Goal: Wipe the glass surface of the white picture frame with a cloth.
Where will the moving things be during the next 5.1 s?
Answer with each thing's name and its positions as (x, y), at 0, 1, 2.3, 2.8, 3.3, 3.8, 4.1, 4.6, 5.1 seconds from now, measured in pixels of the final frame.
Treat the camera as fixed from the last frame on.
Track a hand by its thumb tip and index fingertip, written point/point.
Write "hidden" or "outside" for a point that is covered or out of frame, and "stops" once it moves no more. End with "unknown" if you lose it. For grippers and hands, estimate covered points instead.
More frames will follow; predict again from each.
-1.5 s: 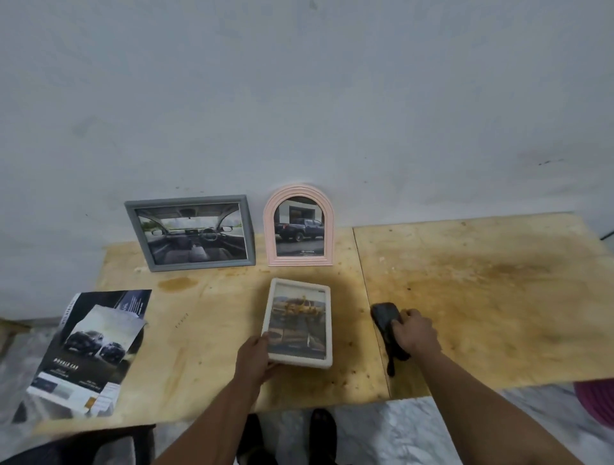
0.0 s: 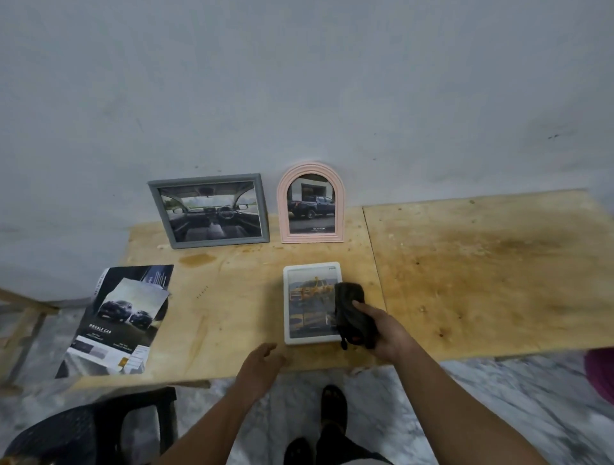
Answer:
black cloth: (353, 314) (300, 277) (296, 285) (294, 314) (294, 312) (307, 282) (306, 324) (309, 282) (315, 273)
left hand: (284, 357)/(276, 345) (302, 338)/(283, 297) (303, 343)/(283, 300) stops
right hand: (352, 305)/(345, 309) (298, 270)/(300, 273) (296, 285)/(295, 277) (298, 311)/(293, 309) (295, 318)/(292, 310) (308, 280)/(308, 276) (311, 327)/(305, 317) (311, 281)/(313, 275) (319, 272)/(319, 261)

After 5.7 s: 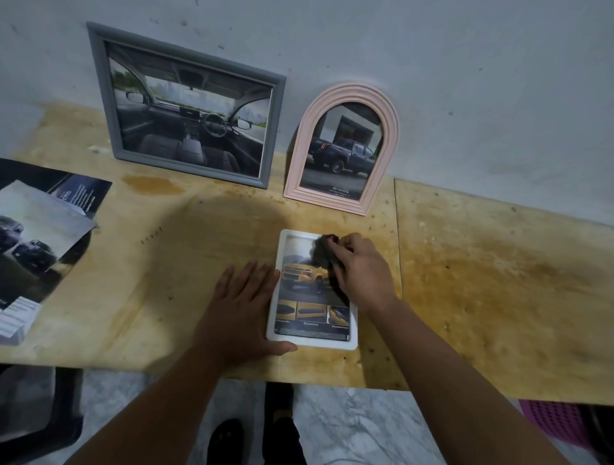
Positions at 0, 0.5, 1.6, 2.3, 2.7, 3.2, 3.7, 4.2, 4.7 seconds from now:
black cloth: (325, 253) (318, 295) (305, 312) (323, 321) (337, 271) (306, 314) (324, 314) (332, 263) (284, 310)
right hand: (335, 261)/(331, 240) (326, 299)/(321, 284) (310, 320)/(306, 303) (329, 333)/(322, 320) (342, 270)/(345, 266) (312, 323)/(306, 308) (328, 326)/(328, 310) (336, 260)/(334, 254) (286, 317)/(280, 310)

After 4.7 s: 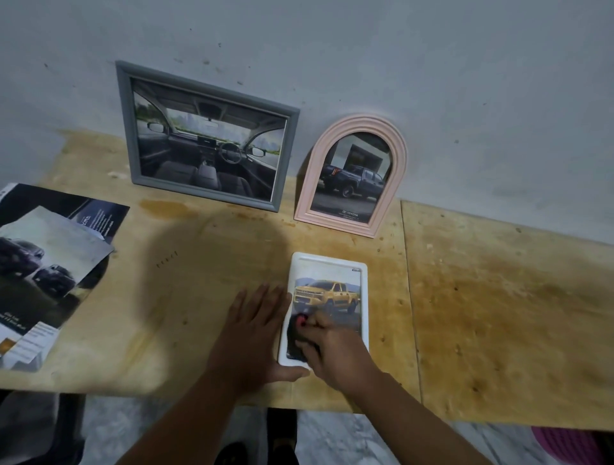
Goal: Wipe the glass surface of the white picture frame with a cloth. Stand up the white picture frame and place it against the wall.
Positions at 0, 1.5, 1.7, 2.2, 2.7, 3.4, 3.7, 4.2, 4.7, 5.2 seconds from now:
white picture frame: (325, 311) (325, 311) (325, 311) (325, 311) (325, 311) (325, 311) (325, 311) (328, 314) (356, 296) (450, 213)
black cloth: (297, 335) (327, 278) (301, 301) (329, 279) (336, 347) (316, 341) (423, 337) (419, 342) (441, 354) (441, 354)
left hand: (307, 372)/(286, 299) (306, 373)/(285, 299) (304, 373)/(284, 299) (309, 370)/(285, 297) (307, 372)/(286, 297) (308, 370)/(286, 298) (311, 372)/(288, 298) (315, 338)/(287, 302) (360, 295)/(331, 287) (473, 215)/(428, 196)
right hand: (301, 341)/(293, 334) (333, 278)/(331, 267) (303, 312)/(297, 300) (338, 290)/(336, 275) (346, 352)/(337, 345) (322, 337)/(312, 332) (440, 324)/(428, 331) (435, 331)/(438, 311) (392, 307)/(397, 303) (482, 227)/(490, 222)

